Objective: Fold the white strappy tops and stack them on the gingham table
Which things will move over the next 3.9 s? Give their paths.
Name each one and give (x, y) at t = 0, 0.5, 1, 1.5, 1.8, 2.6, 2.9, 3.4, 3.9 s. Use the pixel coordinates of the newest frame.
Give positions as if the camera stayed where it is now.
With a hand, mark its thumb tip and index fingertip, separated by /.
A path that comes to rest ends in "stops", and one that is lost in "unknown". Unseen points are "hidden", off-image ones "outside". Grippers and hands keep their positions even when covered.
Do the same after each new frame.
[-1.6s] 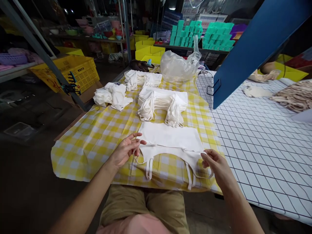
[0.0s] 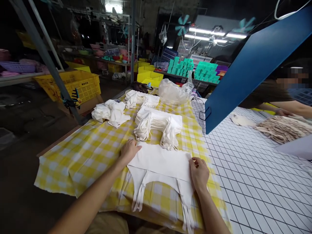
white strappy top: (161, 166) (161, 167) (161, 167) (177, 179) (180, 145) (161, 181) (161, 182) (166, 178) (173, 133)
left hand: (140, 147)/(136, 147) (140, 149)/(138, 149) (140, 149)/(137, 149) (143, 171)/(138, 173) (144, 126)/(144, 123) (114, 194)/(129, 198) (114, 195)/(128, 198) (127, 162)/(132, 162) (136, 108)/(136, 115)
right hand: (191, 159)/(190, 160) (194, 159)/(192, 162) (190, 157)/(190, 159) (211, 177)/(204, 174) (224, 146)/(224, 147) (205, 212)/(198, 212) (203, 213)/(198, 212) (216, 186)/(212, 185) (219, 127)/(218, 136)

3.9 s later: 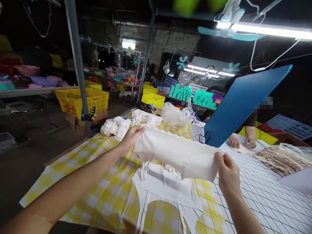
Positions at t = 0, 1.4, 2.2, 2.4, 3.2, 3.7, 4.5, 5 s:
white strappy top: (176, 153) (163, 137) stops
left hand: (147, 128)/(145, 133) (149, 122)/(148, 124) (144, 144)/(145, 139) (143, 182)/(144, 176) (146, 204)/(144, 208) (148, 170)/(148, 172) stops
right hand: (216, 152)/(216, 160) (184, 134)/(182, 137) (191, 165)/(192, 165) (191, 199)/(192, 203) (183, 211)/(185, 217) (180, 195)/(179, 192) (180, 186)/(180, 189) (190, 193)/(189, 189)

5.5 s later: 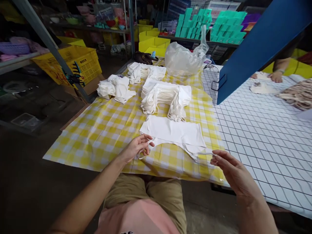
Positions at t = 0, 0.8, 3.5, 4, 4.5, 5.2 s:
left hand: (151, 143)/(151, 140) (151, 149)/(153, 151) unknown
right hand: (214, 156)/(211, 153) (211, 176)/(203, 170) unknown

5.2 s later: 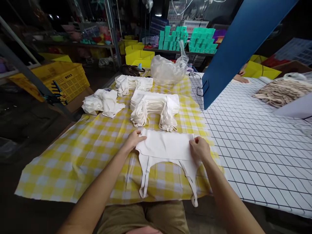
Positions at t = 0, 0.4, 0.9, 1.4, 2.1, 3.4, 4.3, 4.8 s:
white strappy top: (167, 148) (168, 146) (166, 144) (168, 144) (171, 131) (166, 163) (161, 162) (163, 164)
left hand: (145, 137)/(142, 132) (142, 133)/(140, 124) (138, 127)/(139, 126) (141, 130)/(142, 125) (137, 134)/(138, 134) (138, 172)/(141, 167) (173, 143)/(174, 142) (172, 142)/(174, 142)
right hand: (192, 140)/(193, 143) (192, 138)/(195, 139) (194, 135)/(193, 141) (195, 139)/(194, 141) (213, 148)/(210, 147) (218, 173)/(214, 166) (181, 145)/(179, 146) (184, 145)/(181, 147)

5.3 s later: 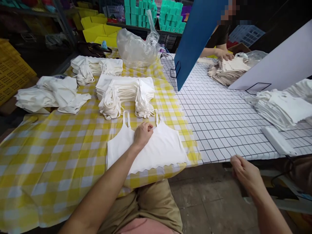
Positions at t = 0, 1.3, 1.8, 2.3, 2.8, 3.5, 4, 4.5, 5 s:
white strappy top: (149, 150) (146, 150) (156, 170) (146, 147) (144, 142) stops
left hand: (150, 129)/(153, 129) (108, 167)/(112, 170) (71, 154)/(79, 150) (116, 136)/(114, 134) (110, 130)/(110, 131) (111, 130)/(110, 123) (110, 130)/(109, 124) (110, 129)/(110, 125) (115, 132)/(113, 128)

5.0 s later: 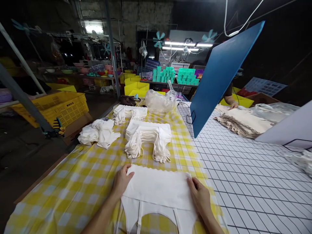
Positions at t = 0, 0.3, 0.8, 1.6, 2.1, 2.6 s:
white strappy top: (158, 191) (159, 186) (161, 187) (163, 204) (161, 212) (165, 208)
left hand: (133, 172)/(132, 167) (132, 169)/(133, 161) (136, 170)/(134, 165) (125, 212)/(124, 214) (118, 223)/(121, 227) (123, 194)/(126, 195)
right hand: (188, 178)/(188, 184) (188, 178)/(189, 184) (187, 180)/(188, 184) (204, 225)/(201, 228) outside (210, 215)/(205, 213)

